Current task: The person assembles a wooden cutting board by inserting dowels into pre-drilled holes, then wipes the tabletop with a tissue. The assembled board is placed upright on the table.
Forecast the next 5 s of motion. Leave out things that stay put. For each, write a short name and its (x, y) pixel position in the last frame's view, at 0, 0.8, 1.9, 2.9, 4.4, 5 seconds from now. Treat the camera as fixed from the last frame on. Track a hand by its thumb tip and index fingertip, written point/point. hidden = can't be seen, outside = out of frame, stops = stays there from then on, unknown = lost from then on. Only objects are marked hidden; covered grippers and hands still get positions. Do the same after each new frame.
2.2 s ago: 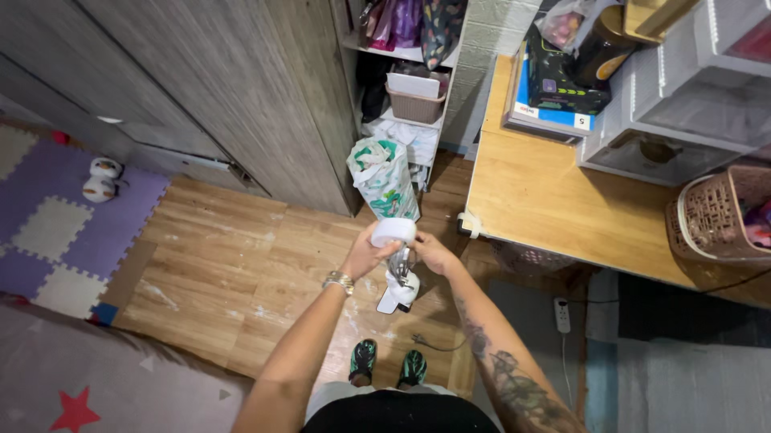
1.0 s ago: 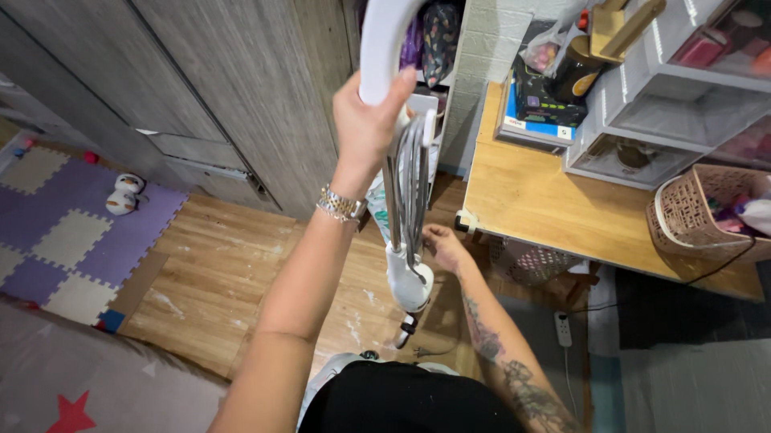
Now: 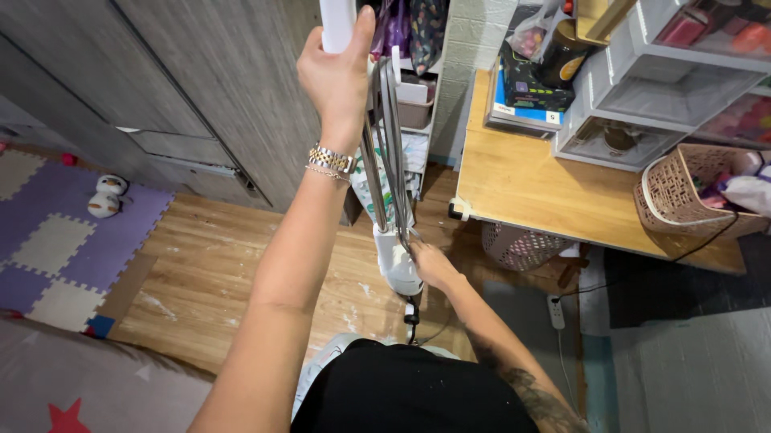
white stick vacuum cleaner with grey cord: (390, 204) (359, 178) (389, 221) (408, 249) (432, 189) (419, 181)
left hand: (365, 11)/(354, 46) (323, 59)/(314, 76) (401, 166)/(390, 162) (424, 215)/(419, 211) outside outside
right hand: (417, 260)/(409, 250) (431, 303)/(432, 307) (443, 286)/(434, 283) (427, 230)/(428, 226) (436, 224)/(430, 227) (439, 257)/(439, 237)

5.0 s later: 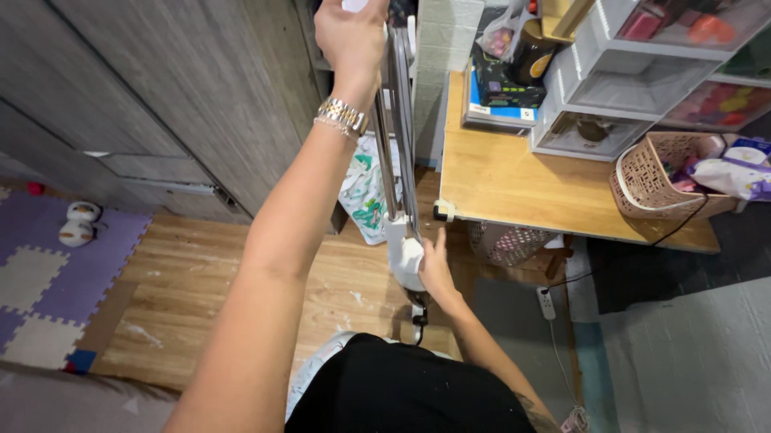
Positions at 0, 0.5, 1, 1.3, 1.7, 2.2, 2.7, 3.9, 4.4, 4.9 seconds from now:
white stick vacuum cleaner with grey cord: (399, 186) (390, 187) (373, 202) (374, 212) (393, 230) (405, 240) (412, 241) (466, 228) (482, 239) (470, 246)
left hand: outside (362, 52)/(340, 46) (384, 102)/(375, 103) (396, 128)/(387, 128) (418, 166)/(414, 156) (431, 194)/(436, 178) (447, 194)/(449, 188) (469, 259)/(443, 195) (481, 279)/(464, 205) (466, 267)/(477, 229)
right hand: (426, 259)/(424, 240) (485, 300)/(484, 304) (536, 312)/(537, 314) (460, 246)/(467, 249) (438, 159)/(436, 151) (445, 190)/(445, 176) (441, 217)/(422, 209) (477, 211)/(475, 204) (496, 217)/(492, 209) (488, 226)/(483, 221)

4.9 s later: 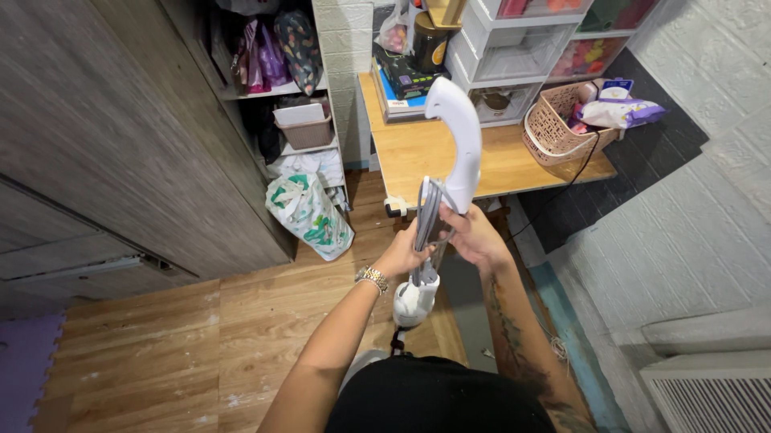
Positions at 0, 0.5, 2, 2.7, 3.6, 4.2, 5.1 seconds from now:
white stick vacuum cleaner with grey cord: (431, 229) (427, 219) (440, 239) (441, 234) (492, 218) (596, 278) (667, 305)
left hand: (433, 249)/(432, 212) (426, 236)/(425, 231) (432, 241)/(436, 231) (415, 226)/(419, 217) (486, 260)/(479, 239) (514, 254)/(508, 252) (605, 252)/(638, 248)
right hand: (442, 206)/(436, 202) (437, 213)/(431, 206) (466, 223)/(453, 205) (494, 204)/(464, 192) (525, 161)/(527, 165) (692, 231)/(690, 236) outside

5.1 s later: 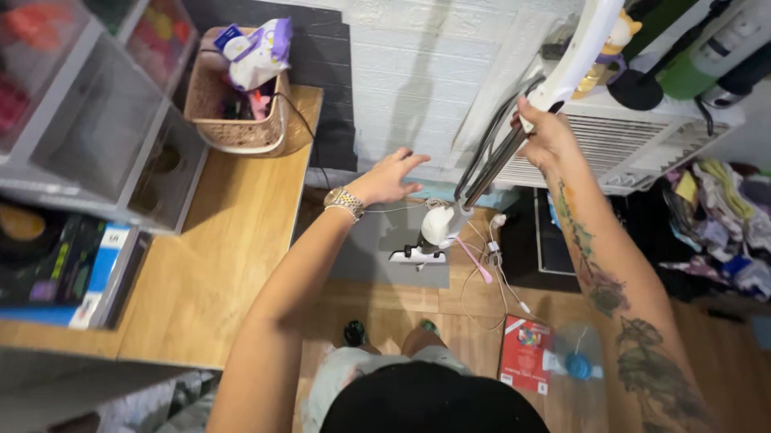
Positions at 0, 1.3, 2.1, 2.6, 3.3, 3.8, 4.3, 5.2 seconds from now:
white stick vacuum cleaner with grey cord: (484, 168) (451, 155) (449, 187) (447, 187) (447, 181) (467, 160) (454, 193) (424, 218)
left hand: (419, 189)/(428, 159) (405, 187)/(413, 162) (438, 221)/(446, 196) (415, 211)/(417, 211) (404, 218)/(416, 190) (489, 229)/(496, 199) (457, 218)/(463, 197) (417, 241)/(427, 221)
right hand: (521, 100)/(523, 102) (464, 131)/(469, 129) (455, 189)/(463, 187) (460, 180)/(469, 176) (469, 179)/(476, 171) (464, 187)/(448, 183) (488, 217)/(489, 220) (499, 235)/(504, 232)

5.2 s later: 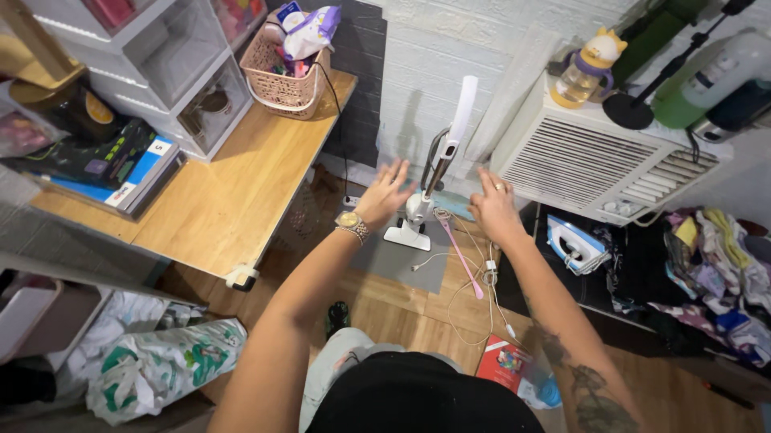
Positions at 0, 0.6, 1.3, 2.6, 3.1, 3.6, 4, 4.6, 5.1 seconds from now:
wooden stand with two upright arms: hidden outside outside (78, 148) (165, 201) (187, 211) (200, 211) (204, 213) (207, 214)
left hand: (400, 199)/(412, 184) (307, 199)/(297, 153) (72, 102)/outside (192, 166)/(186, 159) (247, 206)/(245, 208) (151, 218)/(146, 213) (172, 212)/(177, 210) (179, 211)/(182, 213) (182, 217)/(186, 214)
right hand: (470, 199)/(474, 198) (387, 190)/(373, 148) (204, 139)/(182, 90) (198, 151)/(193, 116) (239, 195)/(243, 187) (246, 202)/(244, 195) (261, 202)/(256, 193) (273, 202)/(270, 199) (271, 197)/(265, 192)

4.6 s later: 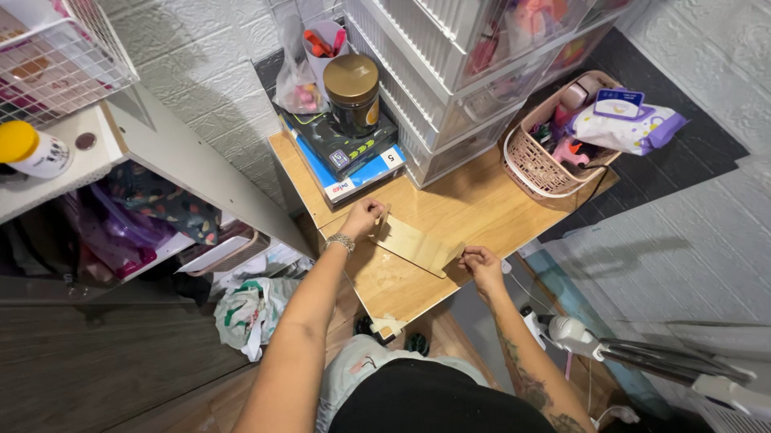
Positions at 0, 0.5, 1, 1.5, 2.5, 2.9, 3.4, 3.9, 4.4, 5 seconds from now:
left hand: (384, 206)/(384, 208) (384, 214)/(388, 212) (383, 216)/(380, 217) (382, 226)/(386, 219) (385, 232)/(387, 230) (387, 239)/(391, 227) (389, 244)/(388, 236) (386, 243)/(387, 237) (388, 244)/(389, 236) (383, 238)/(382, 238)
right hand: (466, 255)/(464, 249) (467, 249)/(464, 239) (473, 246)/(469, 236) (405, 228)/(402, 227) (399, 228)/(396, 234) (397, 230)/(392, 238) stops

